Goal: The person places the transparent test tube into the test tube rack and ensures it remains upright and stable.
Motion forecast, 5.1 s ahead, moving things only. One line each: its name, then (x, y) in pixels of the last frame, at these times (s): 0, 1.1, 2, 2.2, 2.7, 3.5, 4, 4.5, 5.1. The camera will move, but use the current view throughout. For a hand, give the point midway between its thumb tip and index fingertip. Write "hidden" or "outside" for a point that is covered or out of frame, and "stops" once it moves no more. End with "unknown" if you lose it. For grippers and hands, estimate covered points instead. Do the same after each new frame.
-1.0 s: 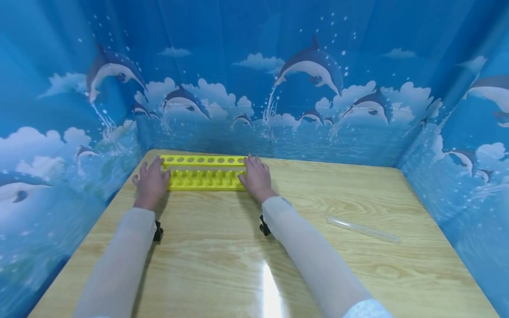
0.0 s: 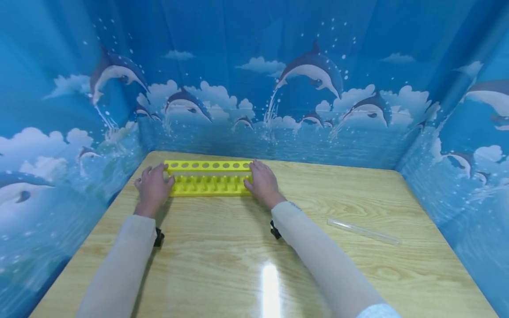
yellow test tube rack: (209, 178) (216, 186) (224, 192) (226, 194) (235, 200) (246, 204) (254, 208) (260, 211) (265, 213)
left hand: (168, 171) (174, 180) (181, 187) (183, 188) (192, 193) (202, 198) (209, 201) (215, 204) (220, 206)
right hand: (246, 172) (254, 178) (264, 185) (266, 188) (276, 194) (288, 200) (296, 204) (302, 208) (309, 212)

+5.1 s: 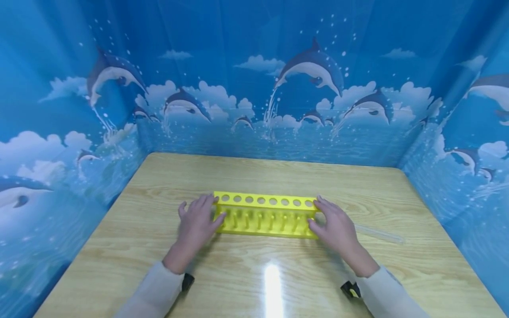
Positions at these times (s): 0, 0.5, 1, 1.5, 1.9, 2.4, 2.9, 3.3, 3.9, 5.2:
left hand: (221, 207) (225, 210) (228, 213) (229, 214) (229, 213) (225, 207) (225, 201) stops
right hand: (311, 212) (316, 215) (321, 218) (321, 218) (321, 218) (321, 214) (326, 208) (335, 204) (341, 198) (341, 204)

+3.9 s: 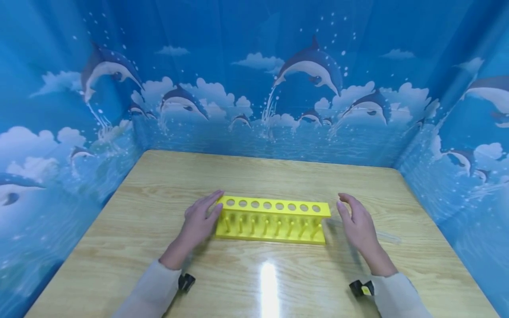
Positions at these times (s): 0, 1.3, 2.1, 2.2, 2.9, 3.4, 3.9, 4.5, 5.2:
right hand: (339, 198) (339, 204) (336, 206) (335, 207) (335, 213) (340, 220) (345, 225) (346, 228) (346, 230)

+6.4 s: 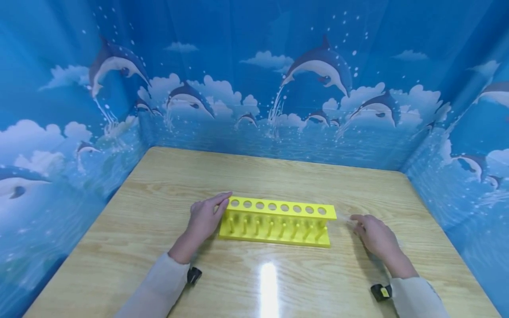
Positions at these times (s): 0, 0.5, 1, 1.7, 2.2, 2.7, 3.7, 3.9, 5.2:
transparent test tube: (368, 228) (369, 221) (369, 211) (370, 204) (368, 201) (363, 199) (354, 196) (353, 195) (352, 190)
right hand: (353, 223) (355, 214) (361, 203) (370, 199) (368, 198) (365, 195) (357, 194) (356, 194) (355, 186)

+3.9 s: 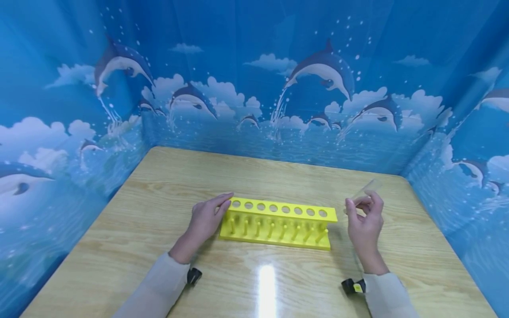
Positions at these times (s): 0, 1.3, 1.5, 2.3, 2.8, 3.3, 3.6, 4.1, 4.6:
right hand: (357, 196) (357, 189) stops

